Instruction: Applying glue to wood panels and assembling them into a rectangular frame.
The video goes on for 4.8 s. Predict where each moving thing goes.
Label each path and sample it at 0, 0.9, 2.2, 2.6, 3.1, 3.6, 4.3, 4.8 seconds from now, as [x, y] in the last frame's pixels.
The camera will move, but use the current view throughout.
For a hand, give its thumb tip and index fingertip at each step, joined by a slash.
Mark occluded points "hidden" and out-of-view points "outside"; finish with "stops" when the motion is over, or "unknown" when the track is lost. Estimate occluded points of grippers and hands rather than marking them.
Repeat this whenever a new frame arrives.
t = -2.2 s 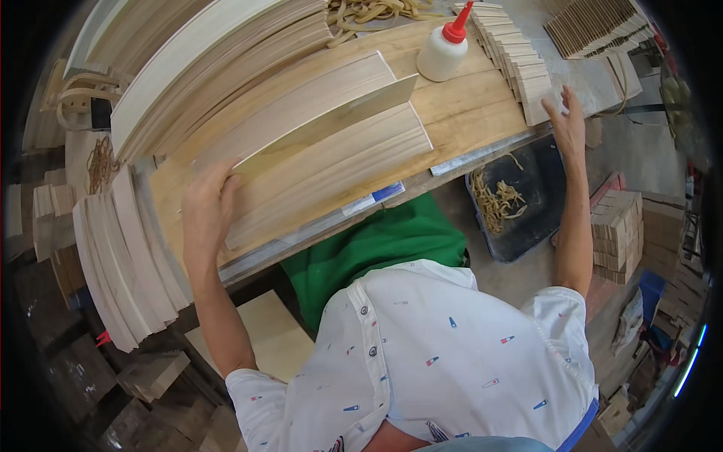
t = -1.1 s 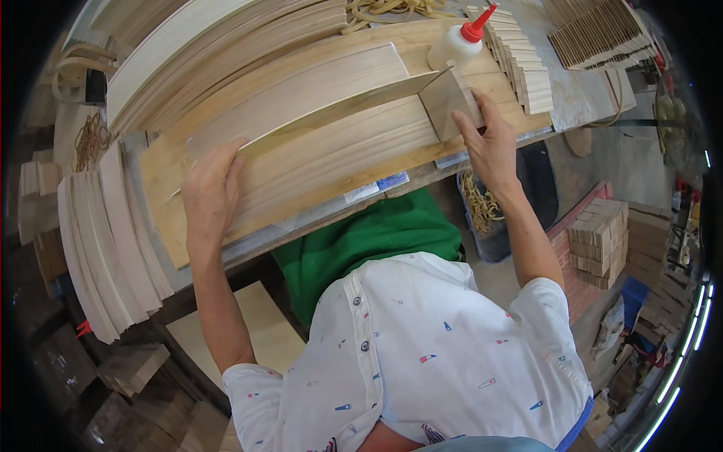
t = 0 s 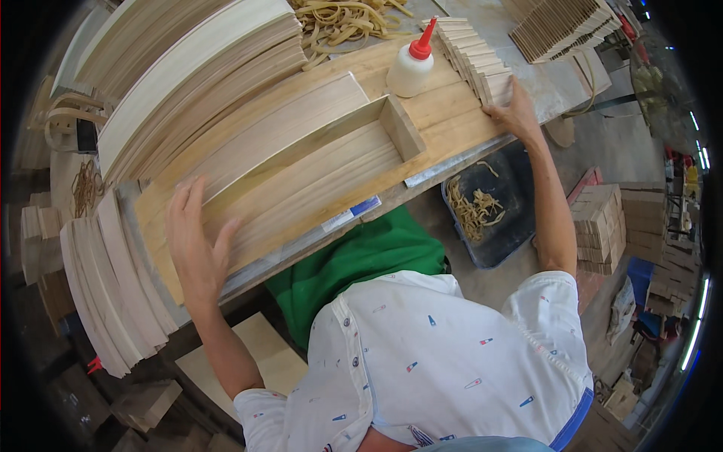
long pale wooden side panel: [271, 130] [271, 130] [271, 130] [271, 130] [286, 132] [252, 105] [244, 127] [311, 182]
small wooden end piece: [499, 90] [164, 291] [189, 250] [185, 261] [185, 261] [185, 261] [185, 261] hidden
left hand: [228, 220]/[201, 180] [183, 298]/[173, 291] [202, 257]/[190, 251] [155, 284]/[129, 266] [251, 164]/[236, 124] [211, 117]/[210, 103] [129, 211]/[121, 183] [266, 299]/[229, 239]
right hand: [486, 107]/[513, 78] [432, 101]/[424, 74] [418, 108]/[409, 88] [450, 102]/[440, 94] [437, 116]/[431, 110] [442, 111]/[435, 106] [352, 252]/[293, 146] [411, 199]/[334, 127]

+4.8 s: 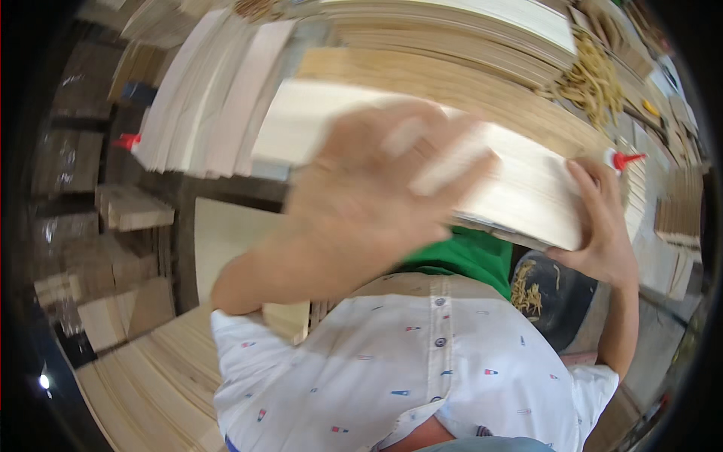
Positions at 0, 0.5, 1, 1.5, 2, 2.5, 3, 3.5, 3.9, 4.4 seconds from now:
long pale wooden side panel: [497, 175] [491, 166] [498, 159] [502, 160] [455, 147] [448, 139] [450, 144] [459, 149] [462, 196] [465, 172]
left hand: [429, 230]/[472, 161] [392, 199]/[448, 134] unknown
right hand: [558, 250]/[569, 163] [564, 244]/[584, 170] [569, 242]/[592, 163] [565, 235]/[584, 160] [568, 239]/[588, 166] [571, 237]/[590, 163] [581, 208]/[588, 176] [585, 180]/[566, 180] [587, 224]/[573, 205] [560, 216]/[580, 149]

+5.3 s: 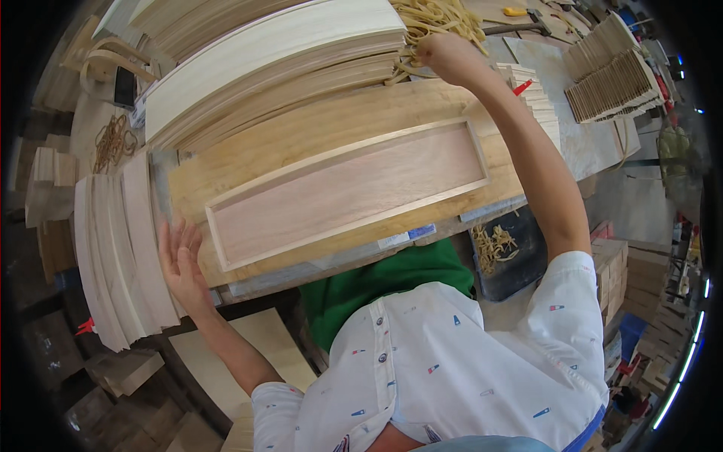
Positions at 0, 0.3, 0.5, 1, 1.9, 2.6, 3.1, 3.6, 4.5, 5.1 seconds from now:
thin plywood base panel: [350, 192] [350, 192] [350, 192] [350, 192] [350, 192] [350, 192] [350, 192] [350, 192] [335, 189] [343, 186]
long pale wooden side panel: [361, 223] [361, 223] [361, 223] [361, 223] [361, 223] [361, 223] [361, 223] [355, 220] [346, 217] [352, 217]
tan rubber band: [404, 68] [408, 66] [408, 66] [453, 22] [431, 30] [393, 31] [545, 72] [380, 248] [327, 158] [338, 149]
tan rubber band: hidden hidden hidden hidden hidden [395, 68] [326, 110] [332, 106] stops
left hand: [181, 245]/[165, 223] [195, 271]/[186, 254] [196, 284]/[187, 267] [194, 287]/[185, 270] [266, 248]/[257, 219] [396, 86]/[377, 55] [304, 102]/[303, 73] [276, 273]/[273, 219] [209, 212]/[212, 190] [196, 198]/[198, 200]
right hand: [423, 57]/[425, 55] [421, 69]/[421, 66] [423, 75]/[424, 71] outside outside outside outside [481, 223]/[456, 193] [482, 107]/[469, 108] [470, 112]/[459, 112]

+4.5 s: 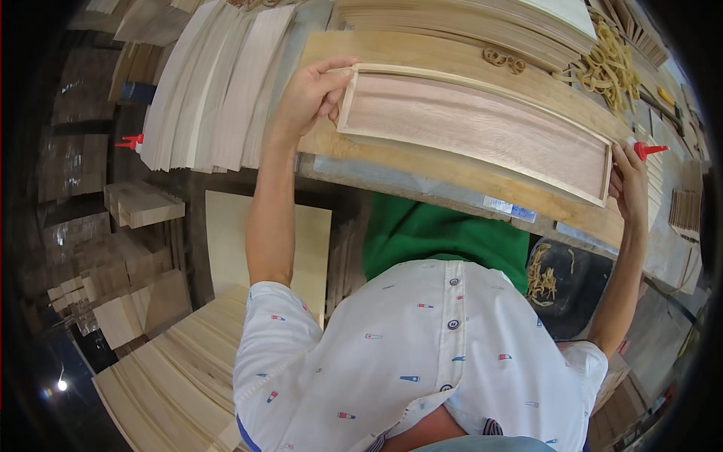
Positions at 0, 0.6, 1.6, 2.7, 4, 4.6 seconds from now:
thin plywood base panel: [480, 127] [480, 130] [484, 130] [474, 144] stops
long wooden side panel: [491, 89] [491, 91] [496, 91] [470, 172] stops
long pale wooden side panel: [472, 157] [474, 161] [479, 162] [483, 108] stops
small wooden end piece: [607, 173] [597, 170] [600, 172] [591, 182] stops
tan rubber band: [504, 60] [504, 60] [504, 60] [504, 60] [481, 165] [470, 127]
left hand: [352, 75]/[360, 62] [335, 63]/[336, 66] [328, 91]/[340, 101] [325, 129]/[288, 68] [316, 132]/[321, 95] [338, 102]/[344, 75]
right hand: [617, 146]/[606, 140] [607, 143]/[598, 137] [604, 185]/[579, 185] [563, 104]/[553, 78] [607, 196]/[602, 173] [612, 170]/[607, 149]

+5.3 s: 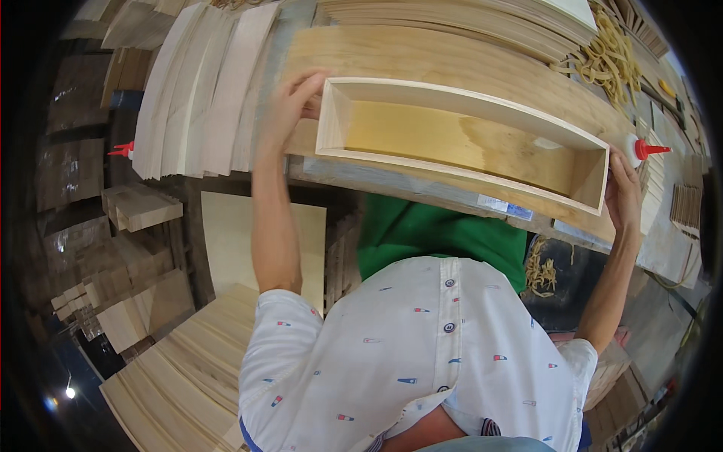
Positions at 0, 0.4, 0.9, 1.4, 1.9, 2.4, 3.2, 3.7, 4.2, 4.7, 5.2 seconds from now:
thin plywood base panel: [465, 140] [462, 142] [468, 142] [473, 138] [469, 136] [465, 138] [499, 147] [472, 140] [484, 140] stops
long wooden side panel: [458, 173] [458, 174] [463, 174] [468, 168] [462, 169] [461, 170] [495, 175] [466, 167] [479, 172] stops
long pale wooden side panel: [472, 104] [469, 105] [477, 106] [478, 104] [476, 100] [471, 100] [508, 110] [482, 102] [488, 104] [493, 103] [483, 100]
small wooden end piece: [590, 179] [580, 174] [583, 178] [584, 176] [588, 179] [591, 179] [592, 174] [591, 156] [587, 176] [584, 174] [590, 179]
small wooden end piece: [333, 116] [342, 126] [345, 123] [349, 119] [342, 105] [335, 113] [368, 110] [357, 117] [349, 114] [342, 112] [336, 110]
left hand: [321, 78]/[329, 77] [354, 164]/[367, 77] [350, 162]/[374, 75] [355, 155]/[373, 74] [349, 120]/[335, 78] [318, 126]/[315, 109] [384, 135]/[358, 93] [590, 210]/[582, 192] [372, 163]/[388, 68] [383, 156]/[418, 75] [448, 188]/[437, 93]
right hand: [613, 157]/[603, 144] [567, 210]/[576, 124] [573, 211]/[585, 131] [575, 211]/[586, 131] [590, 173]/[607, 137] [611, 176]/[613, 151] [620, 182]/[605, 161] [607, 161]/[600, 142] [568, 210]/[581, 121] [577, 198]/[577, 121] [579, 170]/[592, 105]

